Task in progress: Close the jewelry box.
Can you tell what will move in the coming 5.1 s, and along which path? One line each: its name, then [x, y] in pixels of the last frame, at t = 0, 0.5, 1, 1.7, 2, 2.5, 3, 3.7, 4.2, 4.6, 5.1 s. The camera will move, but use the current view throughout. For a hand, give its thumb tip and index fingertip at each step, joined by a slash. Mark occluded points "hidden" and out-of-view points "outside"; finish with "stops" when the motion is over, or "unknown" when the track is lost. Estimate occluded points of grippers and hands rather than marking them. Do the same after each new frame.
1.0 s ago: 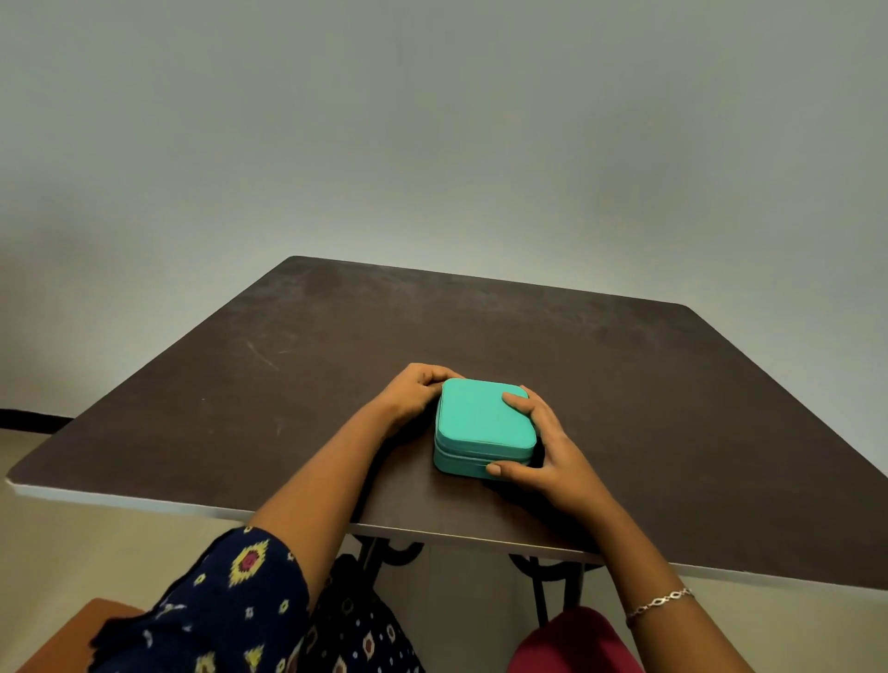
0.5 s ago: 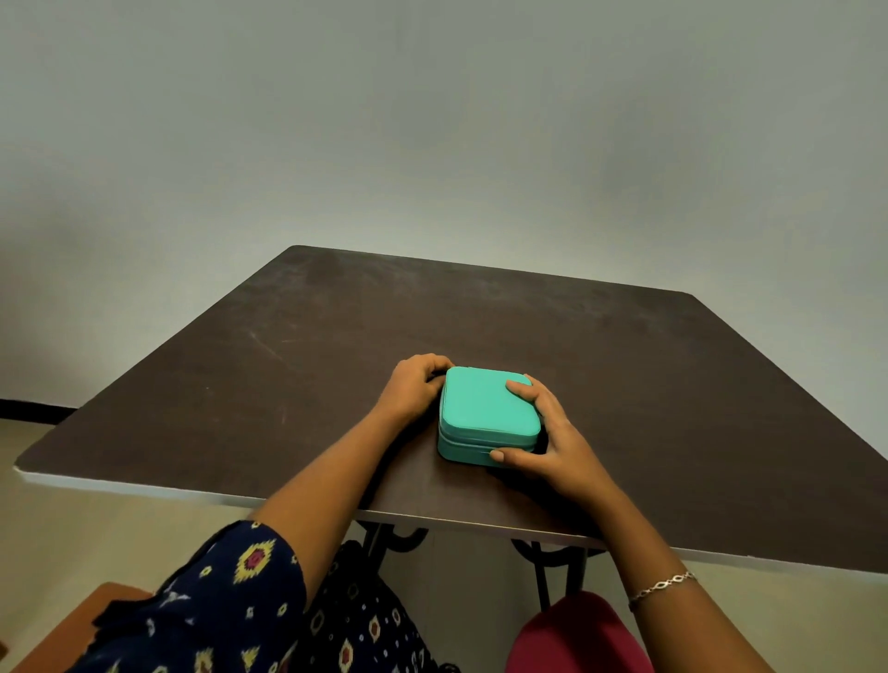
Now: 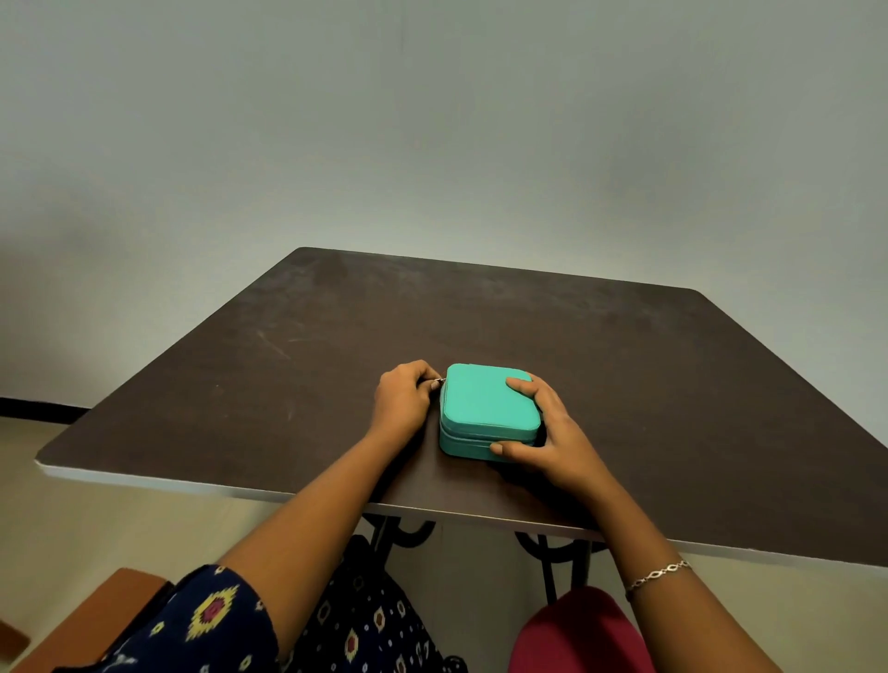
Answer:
left hand: [427, 377]/[435, 382] [423, 422]/[430, 428] [455, 453]/[458, 455] [462, 452]/[444, 368] [477, 451]/[470, 370] [473, 453]/[463, 368] [469, 450]/[460, 372] [469, 452]/[460, 375] [471, 452]/[463, 373] [475, 449]/[467, 369] [482, 413]/[441, 356]
right hand: [491, 443]/[506, 378] [490, 443]/[505, 378] [489, 444]/[504, 378] [477, 462]/[483, 450] [453, 471]/[474, 470] [473, 466]/[478, 474] [535, 466]/[538, 480] [568, 447]/[566, 462] [554, 402]/[557, 412] [538, 380]/[544, 385] [560, 380]/[543, 383]

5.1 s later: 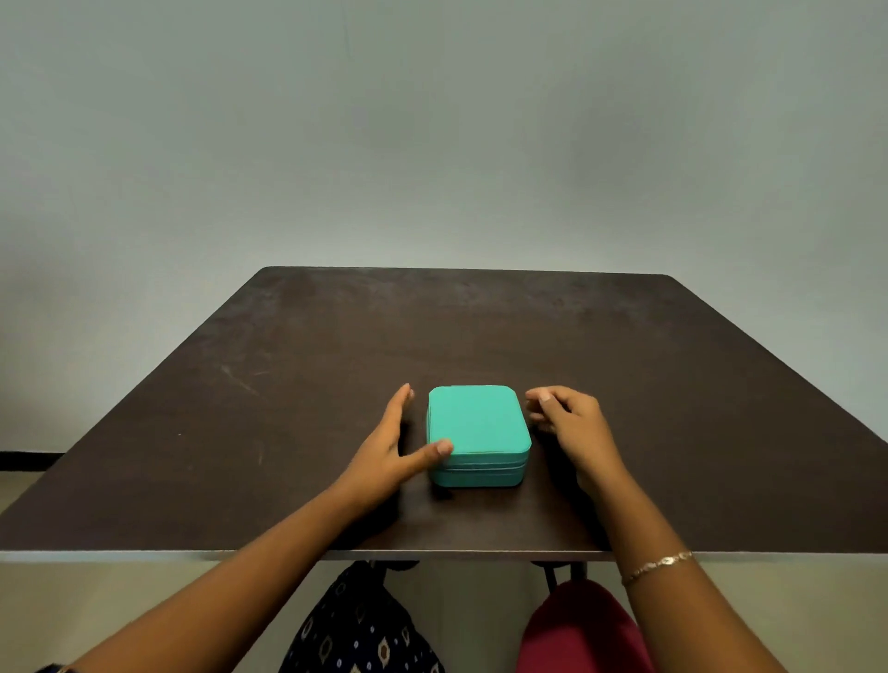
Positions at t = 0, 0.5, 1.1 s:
turquoise jewelry box: [479, 434] [480, 432] [481, 339]
left hand: [461, 442]/[416, 378] [452, 416]/[443, 394] [465, 306]/[467, 319]
right hand: [540, 390]/[524, 394] [545, 408]/[499, 415] [524, 302]/[487, 321]

